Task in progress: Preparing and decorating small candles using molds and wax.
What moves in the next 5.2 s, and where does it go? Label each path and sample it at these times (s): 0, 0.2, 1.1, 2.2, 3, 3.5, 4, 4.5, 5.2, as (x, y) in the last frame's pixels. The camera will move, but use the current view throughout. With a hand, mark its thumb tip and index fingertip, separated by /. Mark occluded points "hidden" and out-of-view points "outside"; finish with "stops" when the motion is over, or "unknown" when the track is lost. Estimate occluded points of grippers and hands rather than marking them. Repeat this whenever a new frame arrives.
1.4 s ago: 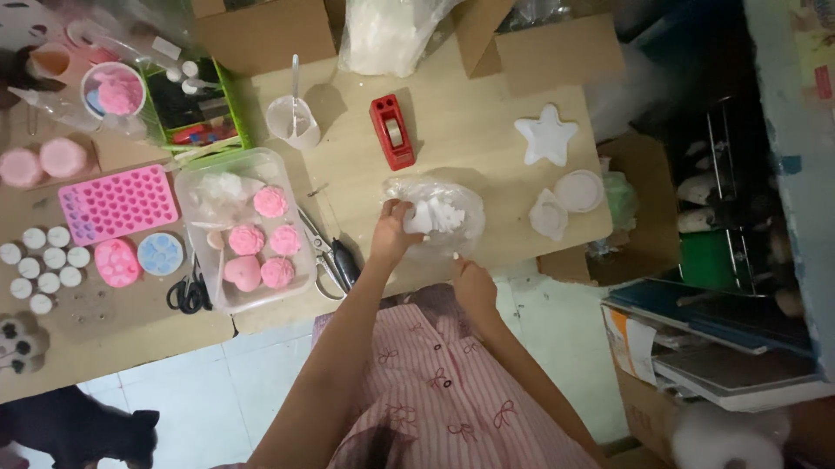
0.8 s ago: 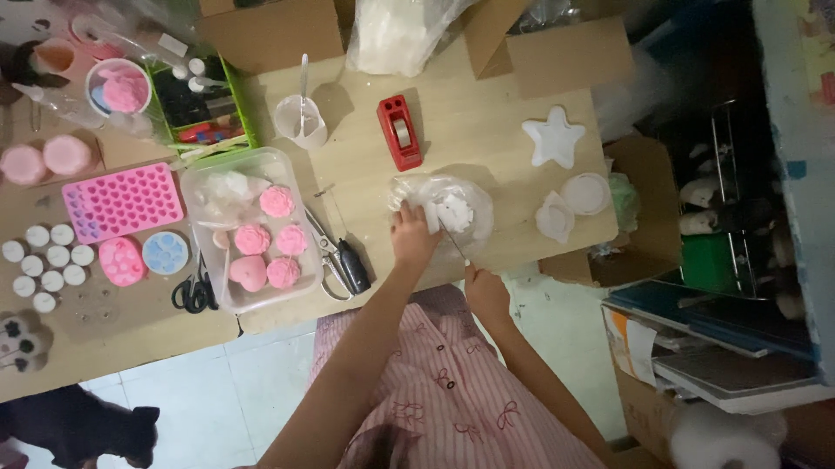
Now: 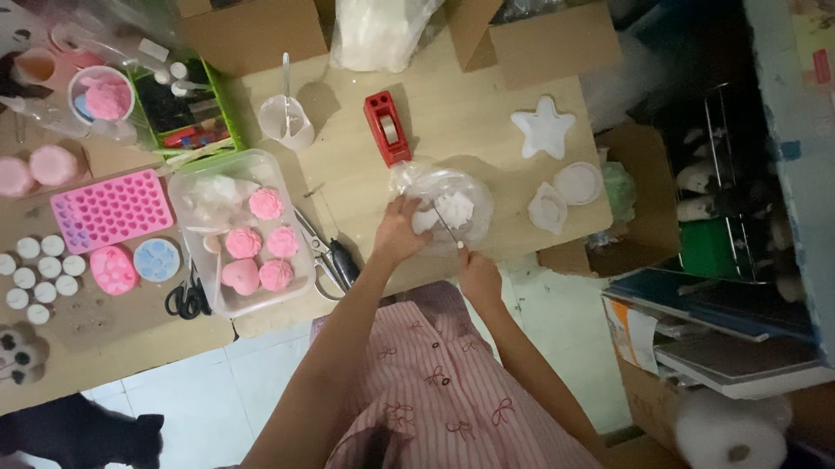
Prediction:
small knife: (453, 236) (449, 231) (441, 245) (438, 239) stops
left hand: (426, 234)/(418, 200) (429, 205)/(413, 198) (432, 202)/(412, 204) (429, 203)/(413, 209) (425, 205)/(412, 210) (426, 205)/(411, 207) (419, 204)/(410, 204) (422, 199)/(407, 202) (427, 207)/(413, 206)
right hand: (462, 245)/(466, 269) (456, 242)/(459, 261) (445, 250)/(445, 262) stops

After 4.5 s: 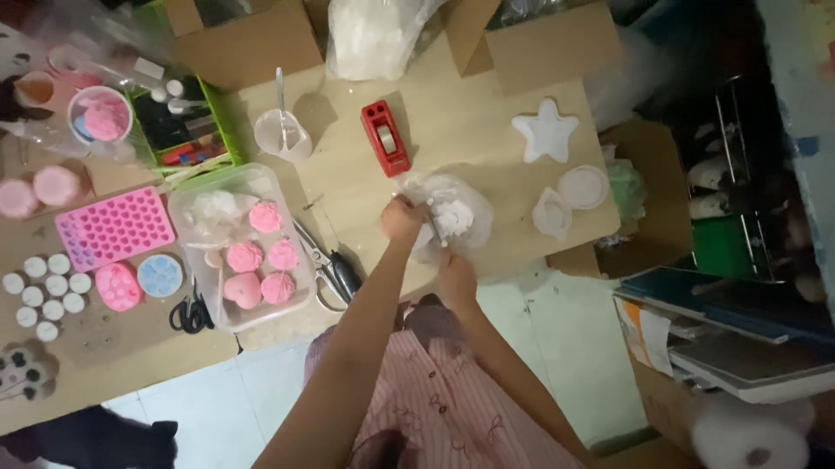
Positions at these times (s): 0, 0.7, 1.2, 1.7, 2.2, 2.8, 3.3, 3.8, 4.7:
small knife: (440, 237) (438, 240) (436, 238) (435, 239) (433, 243) (450, 256) (457, 257) (448, 250) (450, 255)
white wax chunk: (425, 233) (425, 233) (425, 233) (425, 233) (425, 233) (418, 239) (406, 234) (420, 237) (424, 240)
left hand: (423, 204)/(409, 206) (428, 211)/(414, 210) (420, 210)/(413, 210) (421, 209)/(413, 210) (414, 207)/(410, 208) (424, 257)/(414, 215) (415, 245)/(394, 219) (421, 250)/(414, 224) (422, 256)/(414, 230)
right hand: (445, 246)/(444, 265) (445, 250)/(446, 270) (441, 248)/(446, 270) (438, 251)/(441, 271) (437, 254)/(440, 266) (463, 269)/(468, 283) (461, 265)/(466, 284) stops

